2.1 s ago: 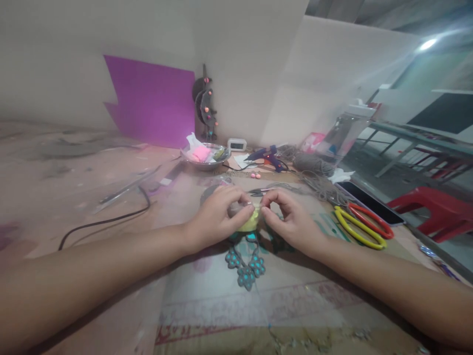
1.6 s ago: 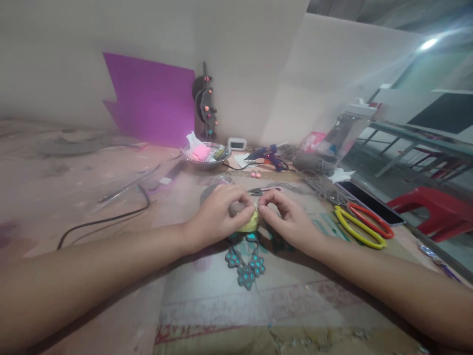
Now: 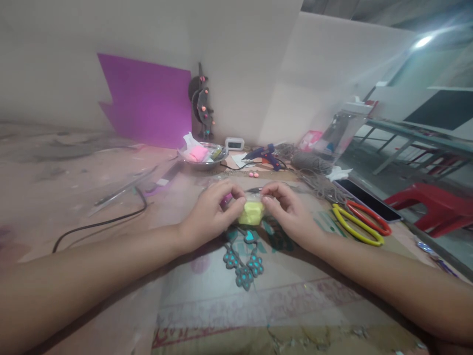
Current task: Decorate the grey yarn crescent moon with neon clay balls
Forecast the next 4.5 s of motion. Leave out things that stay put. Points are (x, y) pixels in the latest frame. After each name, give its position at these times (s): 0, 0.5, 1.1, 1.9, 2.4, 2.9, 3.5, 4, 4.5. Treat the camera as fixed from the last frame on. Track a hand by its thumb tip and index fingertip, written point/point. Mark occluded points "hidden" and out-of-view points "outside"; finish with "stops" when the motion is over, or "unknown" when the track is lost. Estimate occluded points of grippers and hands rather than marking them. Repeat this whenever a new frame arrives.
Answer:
bag of neon yellow clay: (251, 212) (252, 217) (251, 224) (252, 215) (207, 150) (204, 152) (200, 156) stops
small neon yellow clay ball: hidden hidden hidden hidden (253, 206) (253, 207) (273, 215) stops
left hand: (243, 199)/(242, 203) (247, 203)/(245, 208) (251, 209)/(248, 211) (252, 207)/(249, 202) (209, 152)/(206, 142) unknown
right hand: (263, 198)/(262, 199) (260, 204)/(262, 207) (256, 210)/(260, 215) (263, 201)/(264, 205) (267, 188)/(262, 188) (254, 207)/(250, 205) (272, 190)/(276, 199) (248, 238)/(229, 198) (258, 278)/(229, 223)

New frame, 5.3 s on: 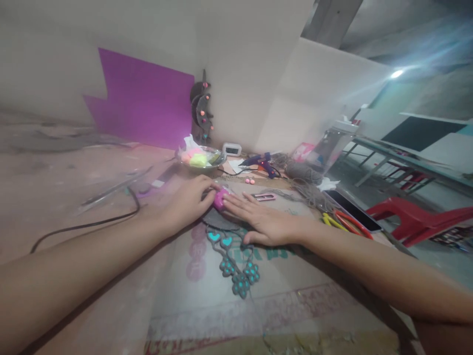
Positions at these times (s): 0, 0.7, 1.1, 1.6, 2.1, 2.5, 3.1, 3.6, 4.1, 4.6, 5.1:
small neon yellow clay ball: (268, 222) (268, 222) (268, 222) (268, 222) (268, 222) (259, 210) (261, 219) hidden hidden hidden hidden
right hand: (242, 250)/(223, 204) (249, 250)/(230, 213) unknown

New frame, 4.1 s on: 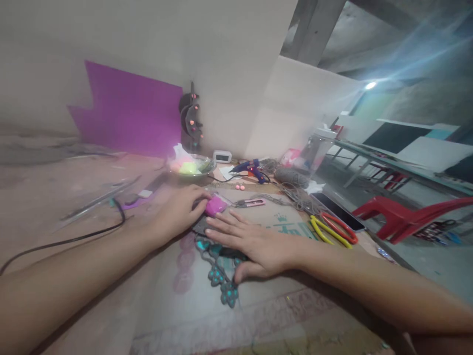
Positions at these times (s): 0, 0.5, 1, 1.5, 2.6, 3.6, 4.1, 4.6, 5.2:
bag of magenta clay: (215, 205) (215, 205) (215, 205) (217, 207) (198, 192) stops
small neon yellow clay ball: hidden hidden hidden hidden (253, 227) (247, 220) (244, 216) (245, 211) (247, 188)
grey yarn crescent with teal heart and flower pendants: (215, 251) (215, 251) (215, 251) (215, 251) (206, 238) stops
left hand: (207, 201)/(212, 200) (207, 201)/(212, 201) (209, 201)/(212, 199) (219, 213)/(221, 201) (204, 193)/(204, 186) (204, 192)/(201, 189) (206, 193)/(202, 188) (206, 194)/(204, 190) (207, 194)/(205, 192)
right hand: (232, 285)/(207, 230) (241, 292)/(216, 233) (251, 287)/(227, 231) (263, 278)/(241, 229) (247, 243)/(232, 211) (230, 283)/(208, 231) (255, 212)/(250, 205) (247, 215)/(242, 209) (247, 187)/(247, 187)

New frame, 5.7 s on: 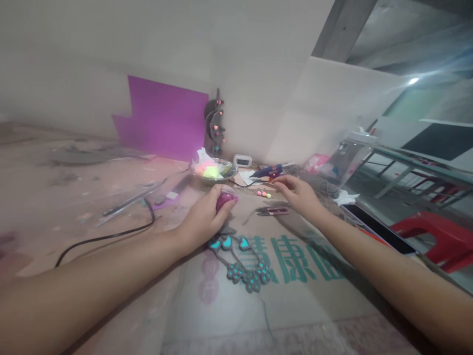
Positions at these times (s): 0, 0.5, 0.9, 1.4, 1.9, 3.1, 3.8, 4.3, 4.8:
bag of magenta clay: (225, 200) (233, 217) (246, 202) (244, 206) (243, 207) (238, 206) (240, 206) (238, 206) (240, 210)
left hand: (233, 201)/(230, 197) (245, 222)/(246, 204) (241, 213)/(236, 207) (244, 222)/(242, 220) (243, 222)/(244, 221) (239, 231)/(236, 235) (244, 230)/(241, 232) (243, 228)/(237, 234) (241, 233)/(236, 239)
right hand: (274, 185)/(270, 185) (253, 217)/(247, 219) (252, 213)/(254, 217) (247, 219)/(247, 226) (245, 219)/(247, 226) (246, 230)/(251, 236) (244, 226)/(252, 233) (247, 229)/(248, 235) (250, 234)/(254, 242)

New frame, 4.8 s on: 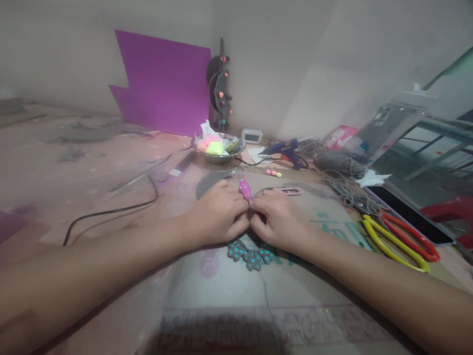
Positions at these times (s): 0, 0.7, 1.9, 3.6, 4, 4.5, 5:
left hand: (246, 213)/(240, 219) (250, 215)/(244, 221) (243, 203)/(230, 215) (244, 199)/(247, 178) (245, 200)/(247, 178) (248, 204)/(254, 180) (247, 205)/(263, 174)
right hand: (255, 215)/(259, 223) (253, 212)/(256, 222) (263, 206)/(271, 215) unknown

